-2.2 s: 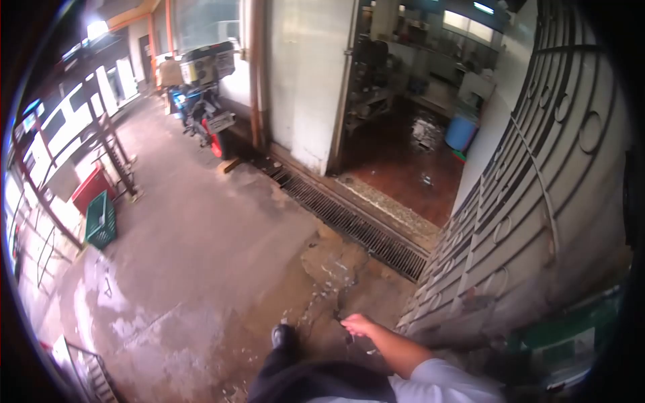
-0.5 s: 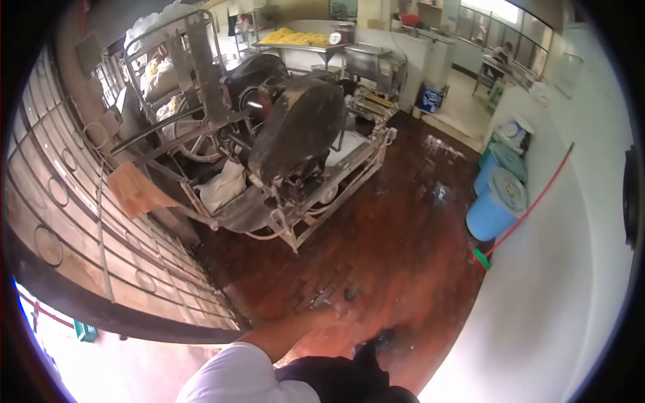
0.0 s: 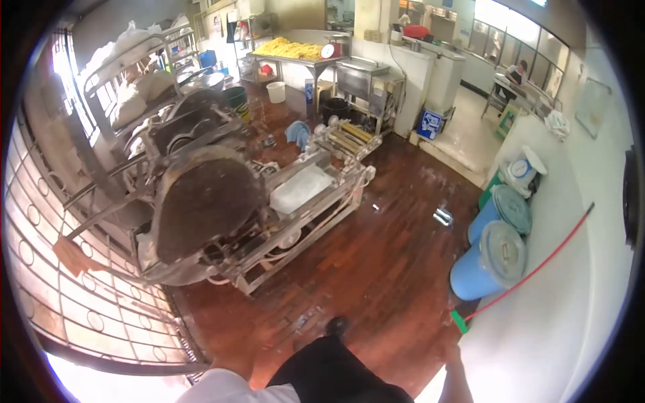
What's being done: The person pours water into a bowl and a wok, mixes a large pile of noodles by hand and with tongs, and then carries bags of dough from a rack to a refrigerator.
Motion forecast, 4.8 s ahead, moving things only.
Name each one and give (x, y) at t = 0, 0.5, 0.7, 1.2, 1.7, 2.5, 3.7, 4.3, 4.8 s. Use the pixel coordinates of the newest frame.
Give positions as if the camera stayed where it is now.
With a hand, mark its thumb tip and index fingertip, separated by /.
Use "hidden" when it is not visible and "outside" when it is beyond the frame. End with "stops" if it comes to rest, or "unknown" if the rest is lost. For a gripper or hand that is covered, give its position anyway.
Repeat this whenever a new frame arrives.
large white bag of dough: hidden hidden hidden hidden hidden hidden (193, 46) (138, 91) (130, 106)
left hand: (280, 333)/(278, 339) (374, 199)/(367, 206) (387, 169)/(384, 176) (404, 152)/(401, 158) unknown
right hand: (443, 340)/(440, 342) (457, 293)/(455, 297) (470, 252)/(468, 255) (460, 139)/(461, 140) unknown

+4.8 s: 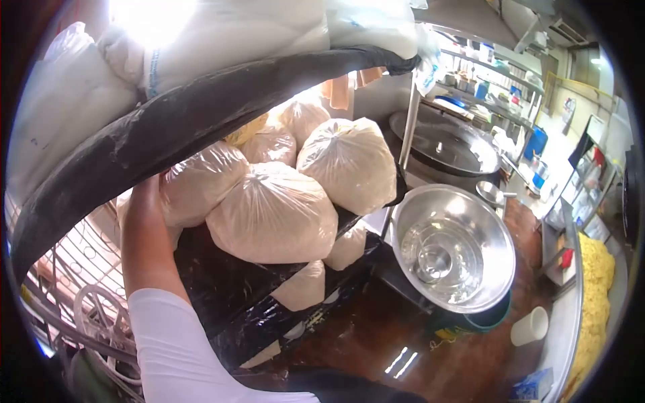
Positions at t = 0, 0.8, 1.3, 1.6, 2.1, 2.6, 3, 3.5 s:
large white bag of dough: (202, 182) (190, 224) (193, 268) (202, 293) (158, 294) (146, 296) (135, 285) (135, 285)
left hand: (166, 146)/(162, 145) (139, 221)/(142, 224) (141, 251)/(139, 257) (150, 268)/(146, 271) (114, 263)/(117, 270) (101, 272)/(100, 264) (253, 219)/(256, 206) (259, 177)/(262, 167)
right hand: (442, 402)/outside (441, 370)/(440, 374) (424, 344)/(423, 347) (327, 343)/(319, 308) (219, 261)/(201, 240) (273, 179)/(272, 169) (311, 253)/(312, 225) (337, 296)/(339, 257)

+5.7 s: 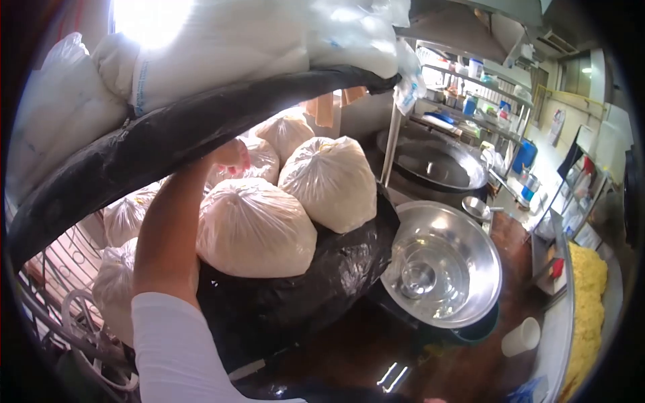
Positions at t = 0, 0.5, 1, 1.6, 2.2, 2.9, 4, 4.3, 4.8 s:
large white bag of dough: (115, 287) (115, 287) (115, 287) (115, 287) (144, 301) (155, 293) outside outside outside
large white bag of dough: (255, 228) (253, 229) (264, 247) (243, 251) (238, 253) (240, 252) (241, 305) outside hidden
right hand: (425, 399)/(422, 401) (420, 398)/(420, 400) (321, 329)/(341, 279) (298, 224)/(300, 208) (211, 190)/(223, 193) (214, 171)/(211, 179) (223, 222)/(212, 204) unknown

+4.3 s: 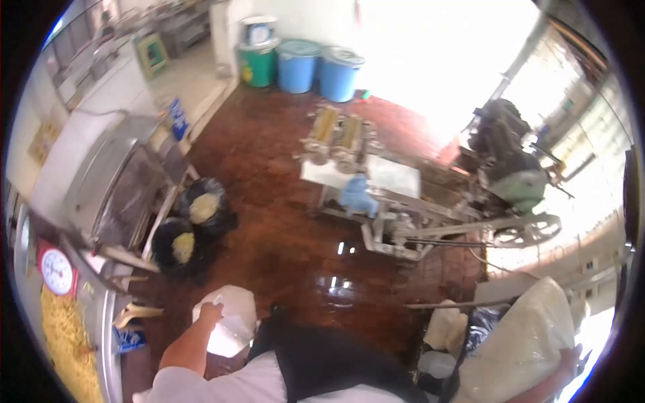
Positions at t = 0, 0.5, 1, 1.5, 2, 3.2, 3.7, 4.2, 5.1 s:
large white bag of dough: (227, 320) (210, 299) (205, 266) (194, 168) (231, 101) (408, 77) (430, 93) (476, 116) (504, 157)
large white bag of dough: (519, 348) (365, 142) (281, 76) (280, 72) (323, 70) (411, 127) (444, 142) (487, 151) hidden
left hand: (223, 303)/(218, 307) (205, 300)/(204, 303) (203, 262)/(201, 268) (184, 151)/(179, 158) (231, 92)/(229, 94) (409, 69)/(404, 70) (437, 88)/(432, 86) (479, 111)/(475, 109) (508, 154)/(505, 152)
right hand: (586, 348)/(588, 340) (407, 103)/(403, 116) (296, 45)/(298, 55) (282, 53)/(285, 60) (323, 56)/(323, 63) (416, 114)/(415, 120) (451, 131)/(449, 136) (494, 142)/(490, 144) (522, 194)/(520, 196)

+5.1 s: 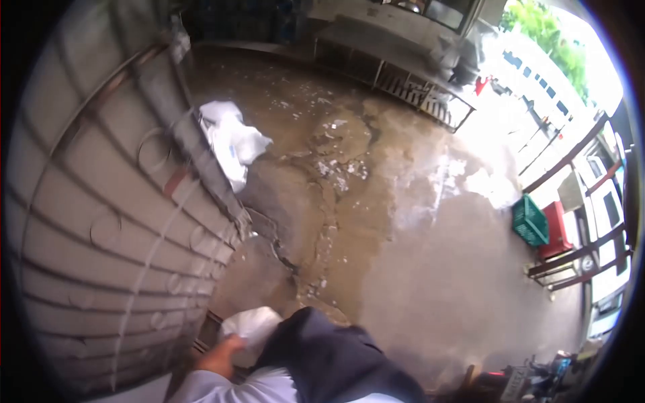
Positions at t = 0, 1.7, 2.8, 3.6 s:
large white bag of dough: (252, 332) (253, 124) (105, 57) (68, 82)
left hand: (248, 338)/(241, 343) (250, 125)/(249, 130) (95, 56)/(90, 59) (57, 76)/(55, 78)
right hand: (391, 378)/(390, 378) (285, 68)/(284, 68) (172, 67)/(174, 69) (132, 82)/(133, 84)

